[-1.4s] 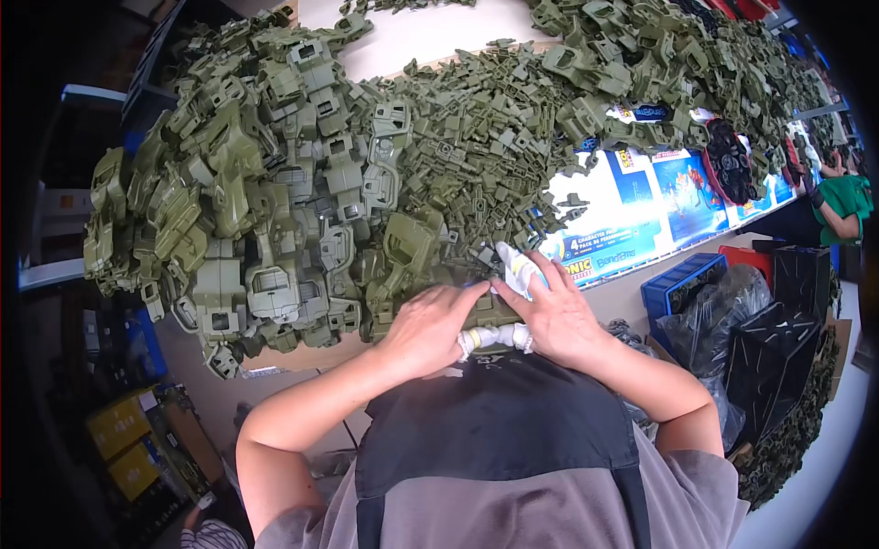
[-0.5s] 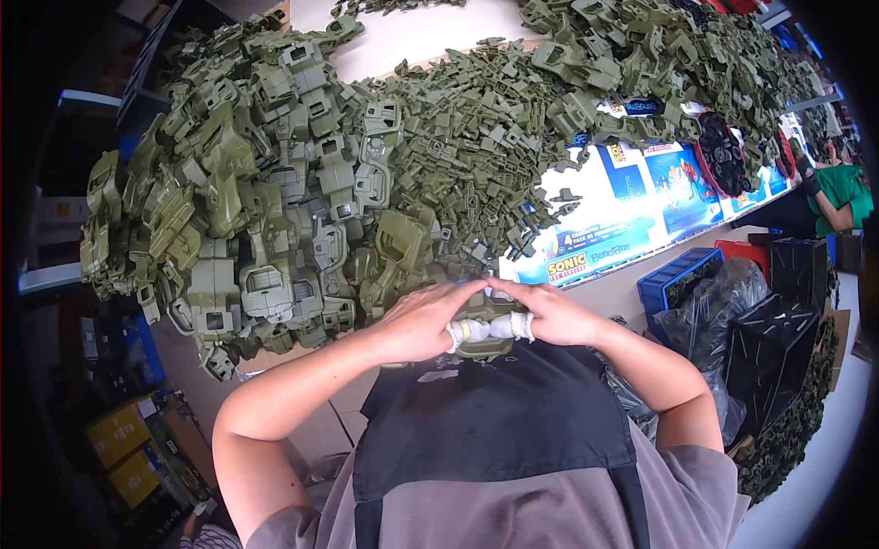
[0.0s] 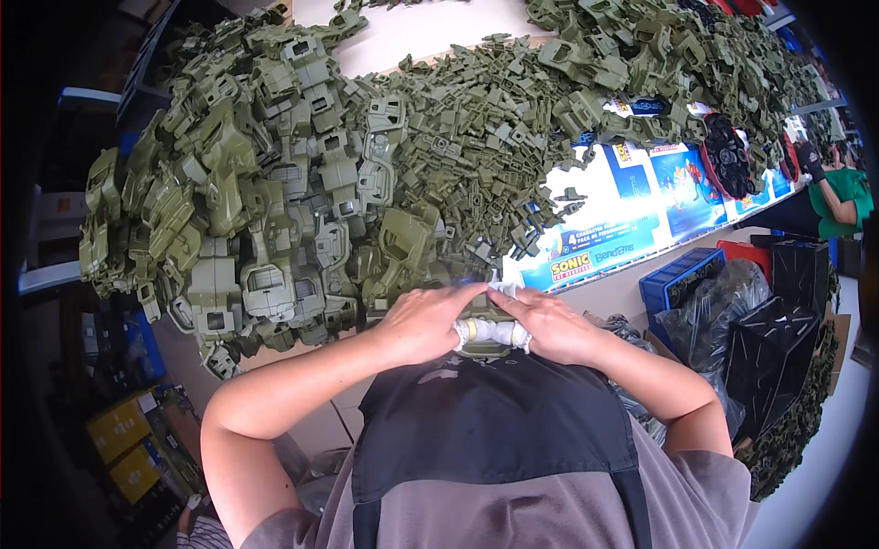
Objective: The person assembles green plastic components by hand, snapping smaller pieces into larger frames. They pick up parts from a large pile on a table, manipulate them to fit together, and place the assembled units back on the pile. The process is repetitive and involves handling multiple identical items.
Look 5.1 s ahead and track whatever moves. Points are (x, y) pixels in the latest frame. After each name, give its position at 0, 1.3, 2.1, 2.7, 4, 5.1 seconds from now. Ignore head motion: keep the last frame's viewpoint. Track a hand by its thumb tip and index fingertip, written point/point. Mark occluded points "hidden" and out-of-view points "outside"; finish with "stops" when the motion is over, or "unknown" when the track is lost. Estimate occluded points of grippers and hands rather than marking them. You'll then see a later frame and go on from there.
green plastic toy vehicle body assembly: (481, 324) (484, 318) (493, 304) (529, 177) hidden hidden
green plastic chassis frame: hidden hidden hidden hidden (313, 283) (428, 273)
green plastic toy vehicle shell: hidden hidden hidden hidden (503, 195) (482, 169)
left hand: (453, 328)/(482, 282) (459, 335)/(459, 275) (473, 341)/(478, 267) (452, 271)/(384, 159) (373, 316)/(305, 270) (445, 276)/(442, 225)
right hand: (515, 329)/(495, 288) (492, 324)/(445, 265) (534, 316)/(504, 258) (616, 207)/(607, 169) (518, 257)/(536, 186) (511, 255)/(481, 227)

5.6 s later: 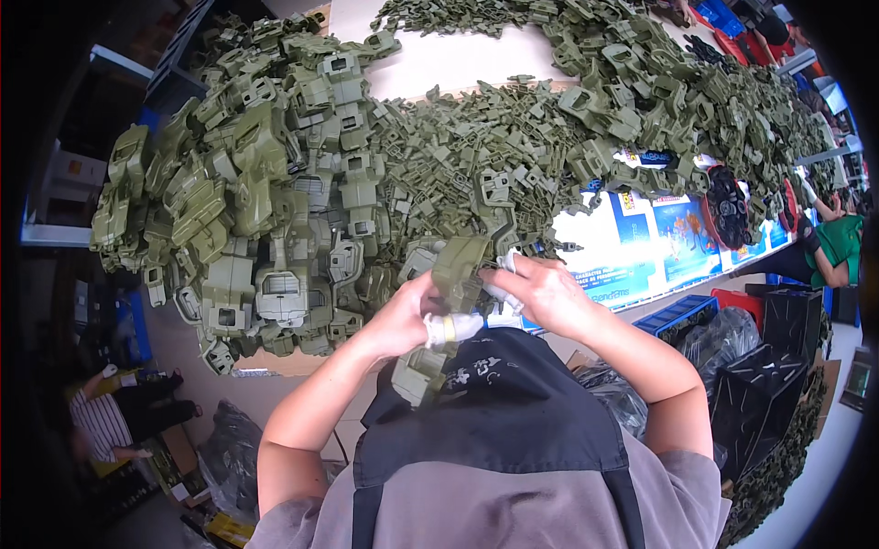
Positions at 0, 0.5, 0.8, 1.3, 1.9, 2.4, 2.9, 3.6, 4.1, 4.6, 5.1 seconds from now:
green plastic chassis frame: (445, 309) (437, 307) (429, 309) (447, 340) (471, 363) (459, 270) (484, 248) (480, 237) hidden hidden hidden
green plastic toy vehicle shell: (496, 206) (496, 206) (496, 206) (496, 206) hidden hidden (428, 171) (394, 175) hidden hidden hidden
left hand: (468, 327)/(466, 274) (446, 313)/(447, 270) (404, 269)/(433, 262) (436, 295)/(458, 296) (464, 309)/(464, 300) (423, 235)/(376, 214) (449, 222)/(383, 184) (440, 214)/(353, 196) (529, 298)/(526, 278) (536, 300)/(536, 276) (531, 324)/(532, 292)
right hand: (516, 296)/(486, 276) (528, 294)/(514, 253) (569, 268)/(567, 255) (521, 371)/(487, 360) (527, 378)/(488, 370) (531, 244)/(519, 194) (488, 196)/(479, 140) (472, 201)/(459, 143) (521, 271)/(506, 221) (524, 294)/(506, 244) (525, 302)/(499, 258)

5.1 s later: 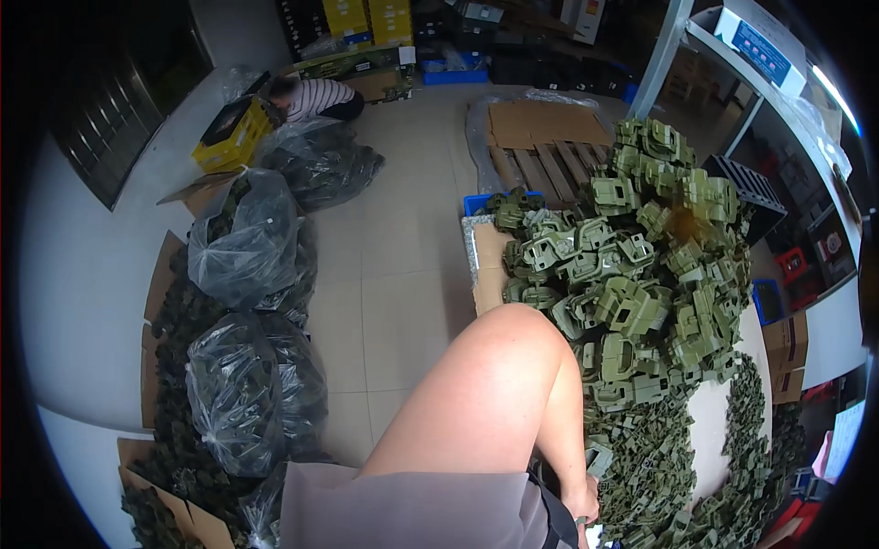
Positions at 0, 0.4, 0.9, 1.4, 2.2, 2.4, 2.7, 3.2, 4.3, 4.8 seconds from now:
green plastic chassis frame: hidden hidden (564, 517) (554, 514) (596, 520) outside outside outside outside outside
left hand: (557, 531)/(574, 525) (545, 515)/(570, 509) (541, 489)/(573, 502) (537, 485)/(566, 503) (539, 481)/(579, 474) (539, 489)/(583, 498) (546, 518)/(586, 530) (569, 526)/(590, 528) (593, 422)/(615, 426) (597, 456)/(628, 416)
right hand: (562, 521)/(594, 497) (544, 532)/(575, 510) (539, 535)/(577, 515) (533, 522)/(558, 505) (552, 501)/(596, 489) (544, 528)/(598, 524) (539, 542)/outside outside outside (584, 487)/(618, 468)

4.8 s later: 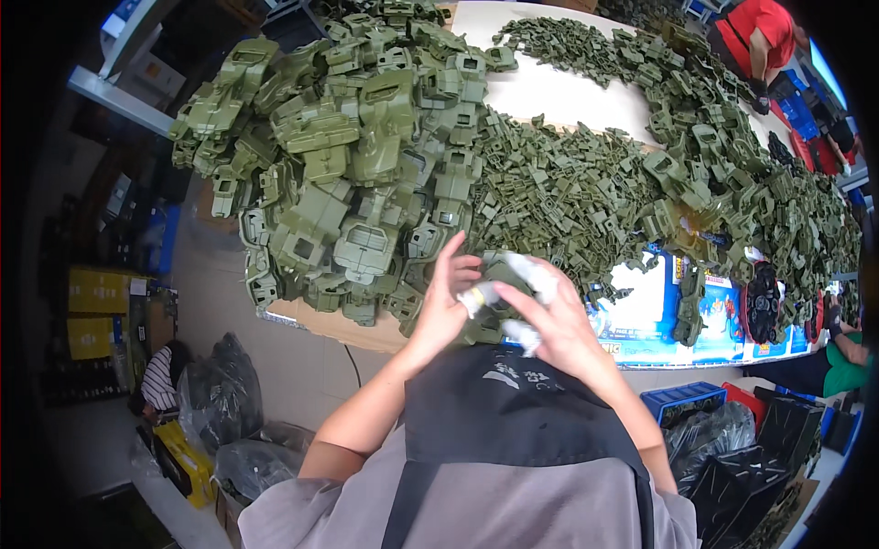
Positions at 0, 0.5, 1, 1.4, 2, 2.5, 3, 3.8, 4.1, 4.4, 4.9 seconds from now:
green plastic toy vehicle shell: (494, 285) (494, 285) (494, 285) (494, 285) (494, 285) (494, 285) (494, 285) (494, 285) (504, 309) (514, 294) (517, 249)
left hand: (491, 291)/(460, 235) (477, 267)/(455, 209) (479, 170)/(444, 135) (485, 180)/(491, 152) (499, 191)/(468, 137) (486, 205)/(438, 137) (448, 194)/(451, 148) (438, 266)/(445, 242) (478, 328)/(479, 277) (478, 299)/(477, 267) (533, 326)/(483, 245)
right hand: (517, 325)/(504, 286) (497, 300)/(491, 290) (502, 227)/(488, 199) (490, 220)/(490, 202) (494, 245)/(468, 227) (496, 225)/(470, 214) (469, 241)/(472, 225) (546, 295)/(552, 249) (515, 283)/(489, 264) (523, 275)/(505, 247) (553, 318)/(546, 262)

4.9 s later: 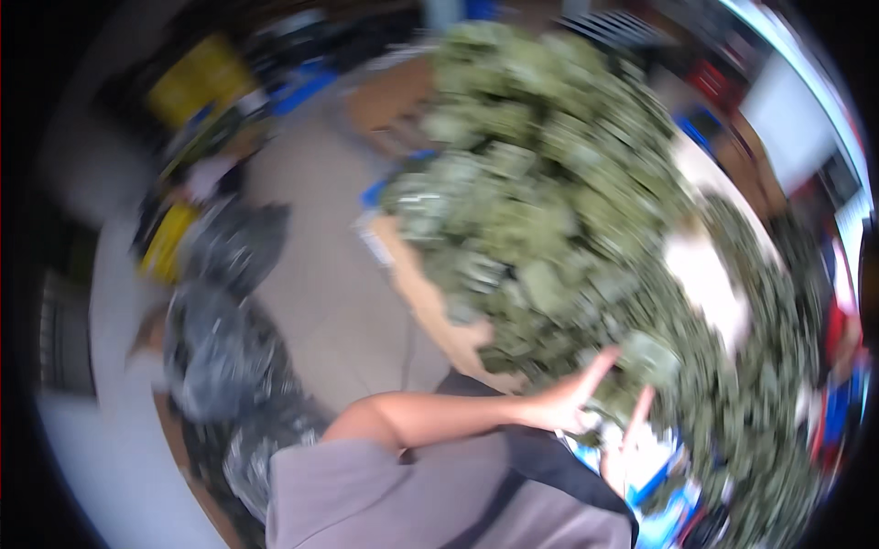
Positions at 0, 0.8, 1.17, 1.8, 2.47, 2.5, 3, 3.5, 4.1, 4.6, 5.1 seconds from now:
green plastic toy vehicle shell: (637, 373) (696, 392) (696, 392) (696, 392) (696, 392) (696, 392) (696, 392) (696, 392) (696, 392) (696, 392) hidden
green plastic chassis frame: hidden (554, 348) (567, 371) (580, 397) (591, 391) (595, 387) (573, 372) (573, 382) (568, 406) (566, 421) (554, 415)
small green plastic piece: hidden hidden hidden hidden hidden hidden hidden (632, 446) (573, 450) (560, 443) (545, 443)
left hand: (596, 429)/(612, 351) (558, 331)/(563, 342) (586, 366)/(588, 339) (593, 415)/(615, 381) (588, 410)/(613, 378) (597, 401)/(616, 369) (589, 345)/(592, 366) (587, 354)/(587, 378) (594, 385)/(590, 402) (604, 403)/(600, 405) (572, 397)/(568, 400)
right hand: (610, 433)/(638, 393) (617, 414)/(626, 400) (617, 406)/(629, 401) (623, 427)/(626, 399) (622, 440)/(642, 418) (630, 441)/(652, 419) (628, 473)/(639, 466) (628, 447)/(638, 448) (573, 466)/(581, 447) (573, 466)/(571, 448) (553, 467)/(550, 455)

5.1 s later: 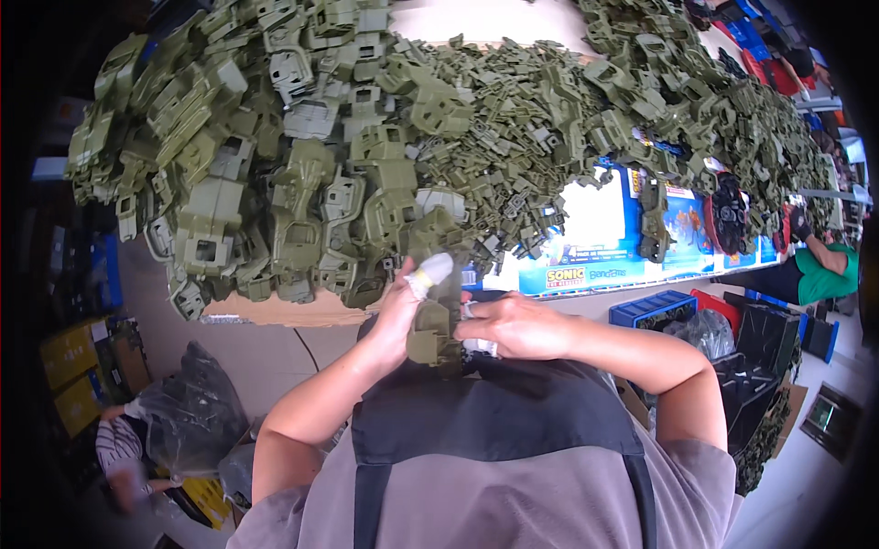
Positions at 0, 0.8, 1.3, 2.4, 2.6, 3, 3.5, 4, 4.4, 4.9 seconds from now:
green plastic chassis frame: (435, 295) (444, 266) (448, 259) (459, 336) (447, 359) (438, 384) (372, 491) (282, 510) (282, 511) (288, 514)
green plastic toy vehicle shell: hidden (429, 185) (412, 168) (458, 328) (449, 352) (443, 377) (375, 492) (282, 510) stops
left hand: (431, 262)/(442, 261) (445, 221)/(387, 168) (444, 198)/(372, 157) (451, 349)/(467, 281) (430, 362)/(470, 314) (380, 390)/(436, 306) (351, 483)/(387, 492) (281, 501)/(290, 514) (292, 513)/(296, 522) (290, 523)/(307, 525)
right hand: (490, 340)/(472, 336) (470, 269)/(485, 203) (481, 260)/(479, 200) (504, 343)/(467, 293) (481, 367)/(461, 325) (468, 429)/(496, 400) (358, 491)/(397, 508) (268, 506)/(290, 521) (221, 507)/(223, 508) (218, 495)/(217, 489)

